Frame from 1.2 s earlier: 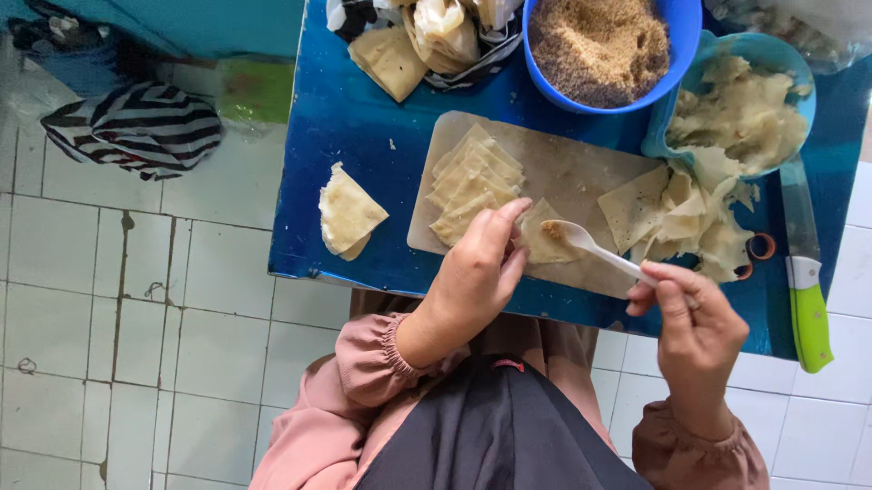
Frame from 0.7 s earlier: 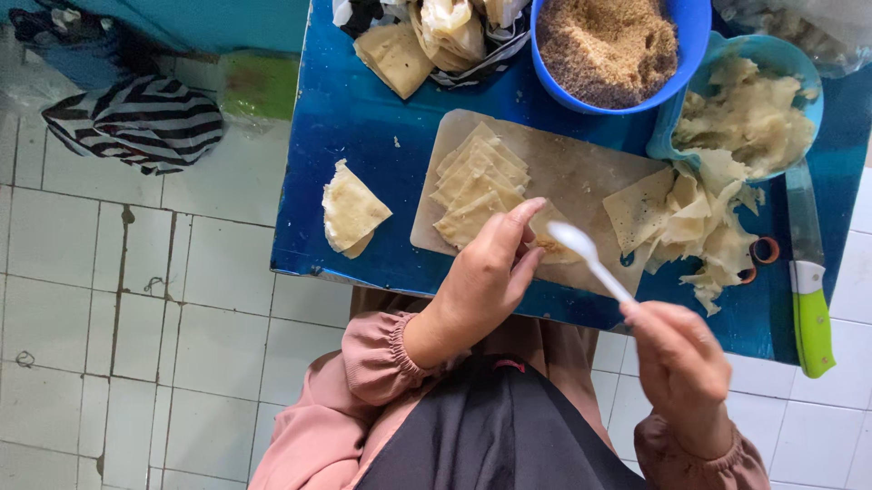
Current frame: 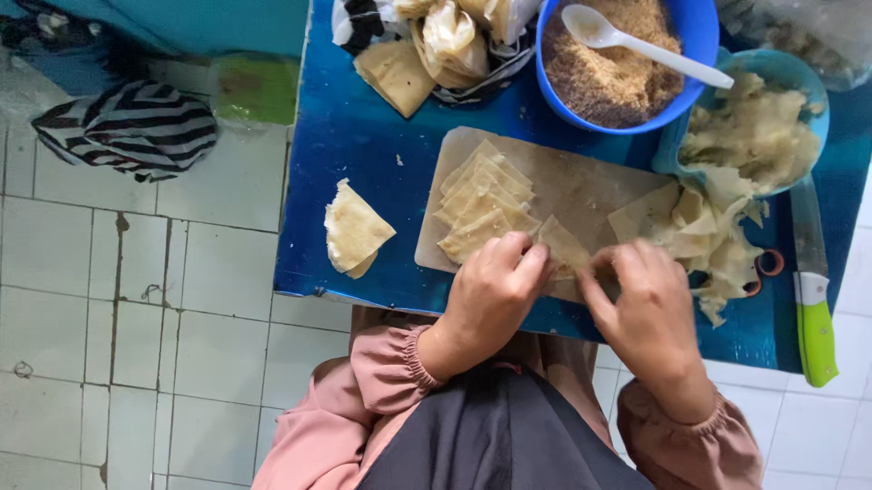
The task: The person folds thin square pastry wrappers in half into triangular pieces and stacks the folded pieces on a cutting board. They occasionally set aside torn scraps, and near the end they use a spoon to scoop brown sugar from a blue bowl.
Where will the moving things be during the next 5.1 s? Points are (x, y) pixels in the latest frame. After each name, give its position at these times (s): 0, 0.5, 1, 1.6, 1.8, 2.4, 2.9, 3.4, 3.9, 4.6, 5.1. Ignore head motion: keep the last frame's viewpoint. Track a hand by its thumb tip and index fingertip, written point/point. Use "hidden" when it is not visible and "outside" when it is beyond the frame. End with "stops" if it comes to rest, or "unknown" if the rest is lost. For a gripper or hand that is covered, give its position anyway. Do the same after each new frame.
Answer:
thin pastry wrapper: (561, 250) (559, 245) (555, 248) (553, 243) (547, 240) (552, 263) (559, 260) (556, 246) hidden hidden hidden
thin pastry wrapper: hidden hidden hidden hidden hidden hidden hidden hidden hidden (552, 243) (570, 249)
left hand: (551, 269)/(543, 249) (549, 268)/(550, 236) (536, 275)/(541, 259) (536, 268)/(533, 261) (539, 260)/(531, 253) (538, 286)/(546, 269) (531, 275)/(531, 265) (496, 255)/(520, 207) (456, 210)/(447, 191) (456, 214)/(454, 208) (519, 243)/(522, 236)
right hand: (584, 275)/(598, 270) (577, 259)/(586, 242) (572, 281)/(573, 263) (564, 270)/(562, 259) (561, 258)/(565, 249) (557, 287)/(563, 279) (562, 276)/(567, 260) (559, 263)/(566, 234) outside (604, 293)/(581, 256) (684, 64)/(714, 47)

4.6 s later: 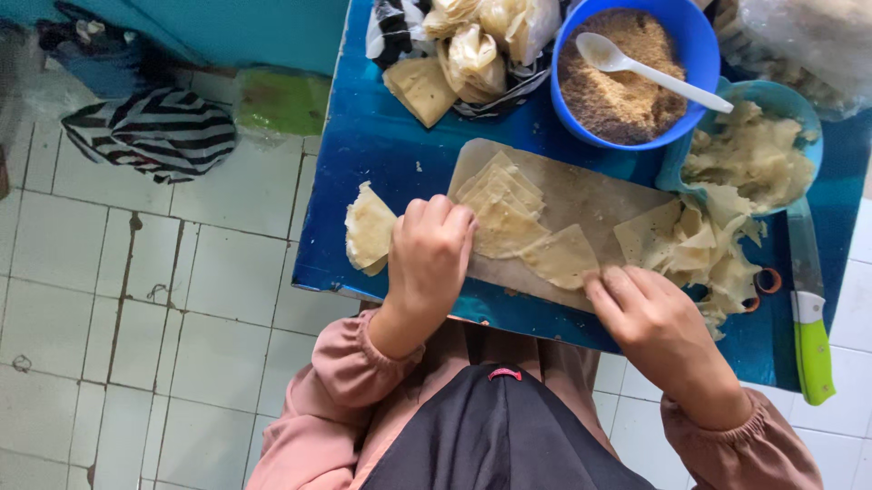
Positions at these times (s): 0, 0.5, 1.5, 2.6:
white plastic spoon: (651, 75) (646, 71) (702, 88) (749, 73)
thin pastry wrapper: (561, 257) (579, 262) stops
left hand: (470, 227)/(469, 220) (529, 257)/(532, 250) (542, 269)/(555, 239) (551, 269)/(557, 242)
right hand: (610, 308)/(589, 272) (689, 97)/(717, 83) (744, 54)/(803, 27) (810, 46)/(825, 53)

